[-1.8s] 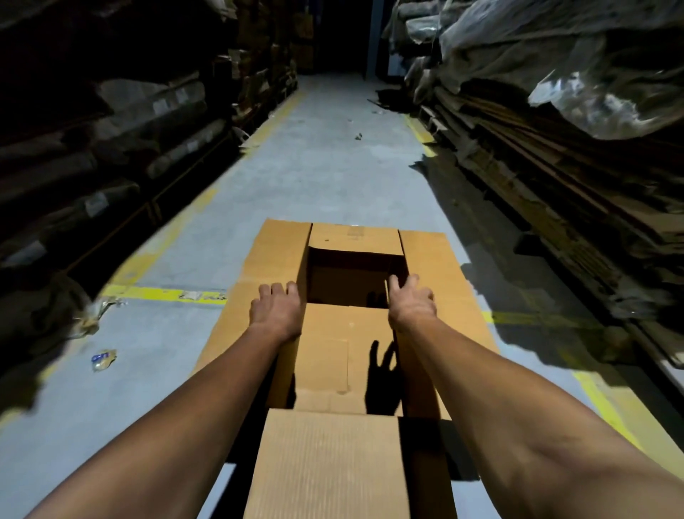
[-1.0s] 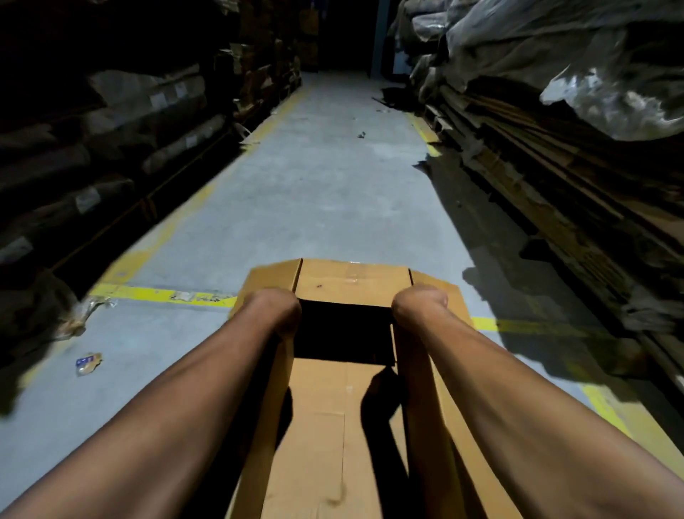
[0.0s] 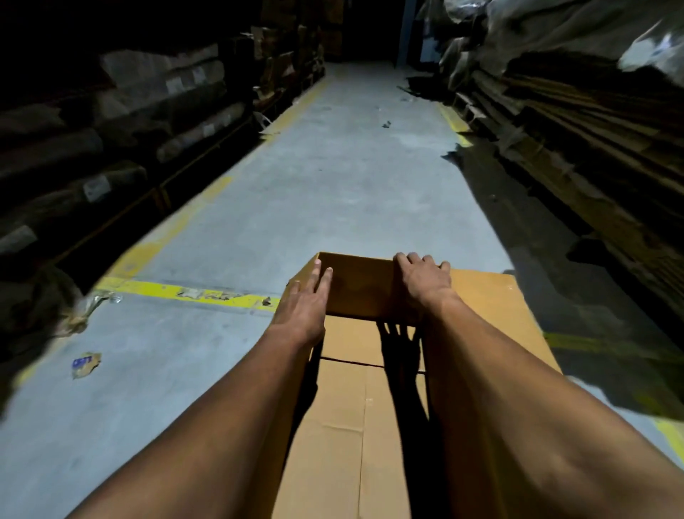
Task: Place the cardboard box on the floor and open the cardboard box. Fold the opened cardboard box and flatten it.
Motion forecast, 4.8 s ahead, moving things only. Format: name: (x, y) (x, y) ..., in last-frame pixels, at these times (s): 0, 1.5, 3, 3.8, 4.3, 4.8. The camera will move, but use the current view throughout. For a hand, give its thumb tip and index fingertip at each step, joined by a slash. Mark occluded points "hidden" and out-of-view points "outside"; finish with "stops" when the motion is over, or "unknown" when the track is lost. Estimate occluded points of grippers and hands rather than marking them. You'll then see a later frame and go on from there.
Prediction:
brown Crompton cardboard box: (363, 391) (350, 425) (401, 400) (364, 269) (374, 286) (356, 335)
left hand: (305, 314)/(328, 266) (240, 470)/(229, 485) (484, 393)/(456, 387) (170, 300)/(215, 330) (296, 366)/(302, 366) (234, 375)/(207, 363)
right hand: (415, 275)/(402, 260) (459, 441)/(451, 425) (446, 342)/(444, 348) (495, 209)/(472, 220) (479, 256)/(456, 279) (467, 365)/(473, 374)

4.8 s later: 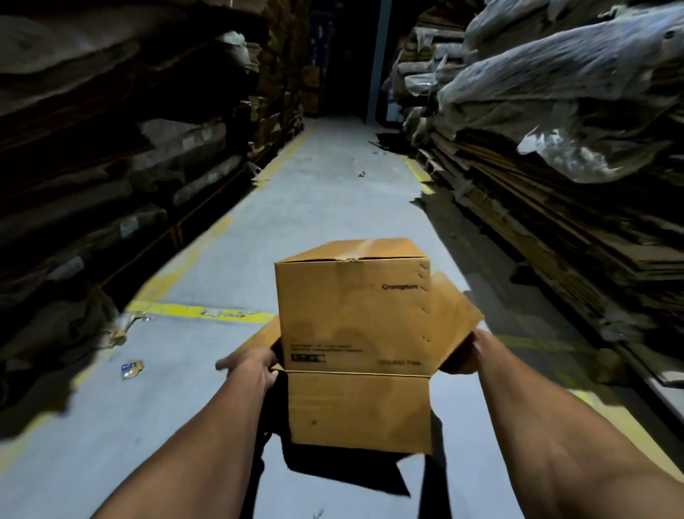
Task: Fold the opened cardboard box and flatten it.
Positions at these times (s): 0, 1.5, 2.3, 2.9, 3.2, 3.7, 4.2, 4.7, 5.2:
brown Crompton cardboard box: (358, 326) (371, 355) (370, 354) (370, 361) (368, 364) (369, 364) (368, 360) (367, 383) (363, 395)
left hand: (269, 360)/(244, 355) (362, 359)/(369, 352) (372, 360)/(369, 360) (358, 406)/(366, 398) (330, 443)/(356, 419) (297, 458)/(338, 395) (342, 354)/(316, 337) (322, 337)/(298, 349) (352, 326)/(336, 302)
right hand: (434, 341)/(438, 346) (371, 330)/(409, 315) (366, 339)/(401, 321) (366, 343)/(403, 319) (371, 344)/(402, 321) (372, 343)/(403, 323) (362, 346)/(402, 325) (380, 360)/(416, 359) (354, 321)/(386, 292)

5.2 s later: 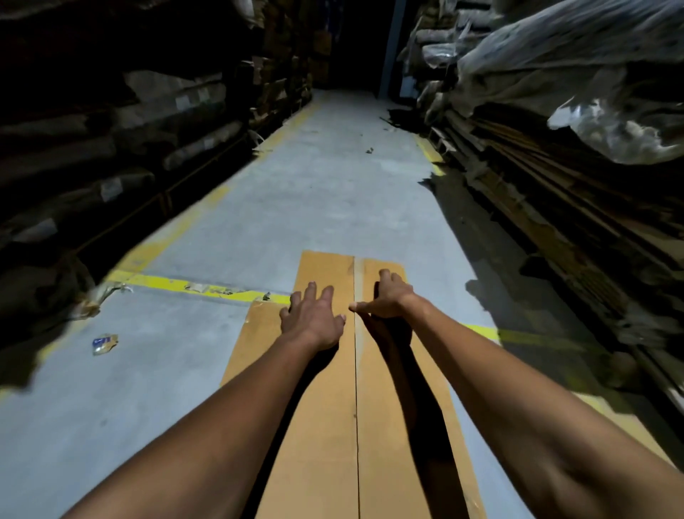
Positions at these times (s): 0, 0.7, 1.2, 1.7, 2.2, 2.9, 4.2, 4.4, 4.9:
brown Crompton cardboard box: (353, 391) (352, 348) stops
left hand: (344, 314)/(329, 286) (345, 285)/(353, 277) (345, 284)/(355, 273) (342, 283)/(354, 284) (340, 268)/(350, 253) (342, 256)/(348, 230) (349, 254)/(345, 230) (336, 255)/(336, 209) (334, 261)/(337, 223)
right hand: (348, 308)/(385, 278) (342, 273)/(380, 256) (348, 285)/(382, 259) (348, 283)/(381, 259) (352, 289)/(383, 262) (349, 295)/(374, 274) (348, 296)/(371, 278) (348, 296)/(370, 275) (351, 297)/(373, 253)

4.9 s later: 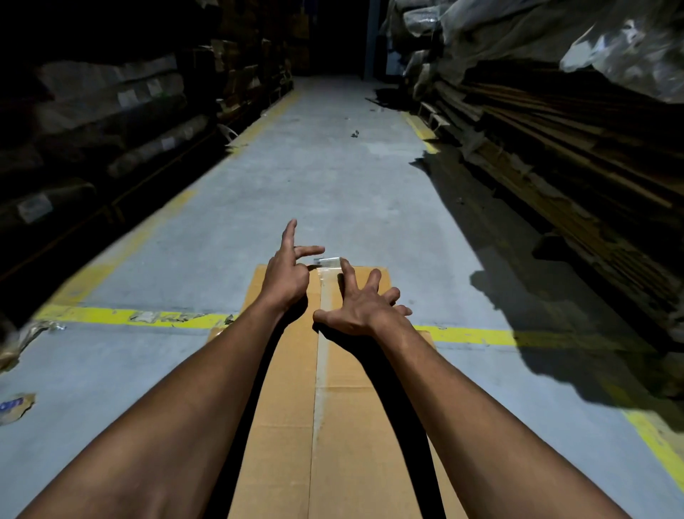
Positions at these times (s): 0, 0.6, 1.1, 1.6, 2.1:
left hand: (295, 275)/(295, 224) (324, 250)/(285, 231) (315, 259)/(288, 236) (321, 263)/(317, 264) (312, 227)/(306, 222)
right hand: (316, 323)/(345, 260) (314, 324)/(351, 269) (311, 318)/(350, 270) (315, 320)/(348, 277) (314, 320)/(347, 282)

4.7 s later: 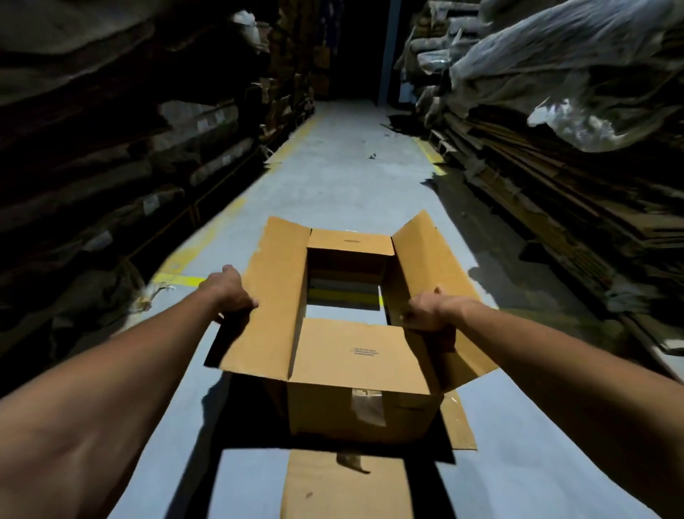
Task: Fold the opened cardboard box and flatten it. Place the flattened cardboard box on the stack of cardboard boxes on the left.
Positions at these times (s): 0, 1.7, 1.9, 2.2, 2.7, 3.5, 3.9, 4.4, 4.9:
brown Crompton cardboard box: (347, 337) (367, 353) (378, 350) (384, 346) (373, 343) (369, 285) (372, 201) (355, 219) (355, 220)
right hand: (404, 319)/(413, 317) (361, 309)/(358, 318) (365, 313)/(377, 322) (376, 309)/(411, 306) (362, 308)/(367, 302) (417, 295)/(414, 327) (461, 277)/(442, 313) (443, 286)/(404, 340) (442, 271)/(434, 307)

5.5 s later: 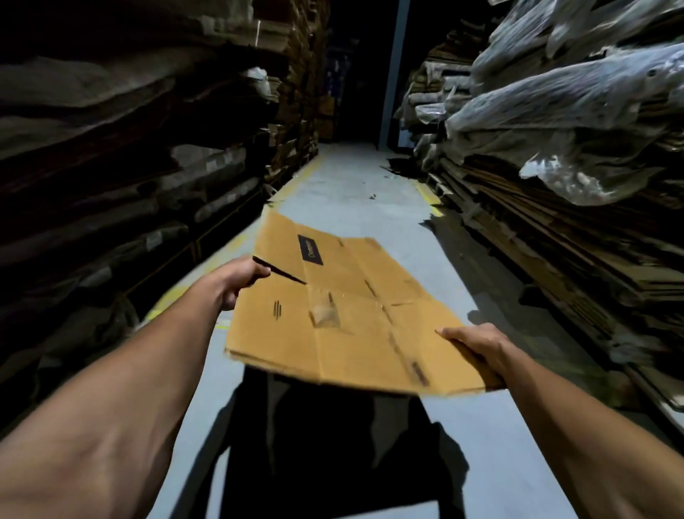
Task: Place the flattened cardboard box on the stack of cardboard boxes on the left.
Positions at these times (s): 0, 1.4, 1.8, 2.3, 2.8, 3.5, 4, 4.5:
brown Crompton cardboard box: (347, 305) (363, 191) outside outside hidden outside outside outside
left hand: (268, 274)/(268, 274) (280, 203)/(280, 189) outside outside unknown
right hand: (435, 333)/(459, 349) (443, 200)/(445, 196) outside outside outside outside outside outside

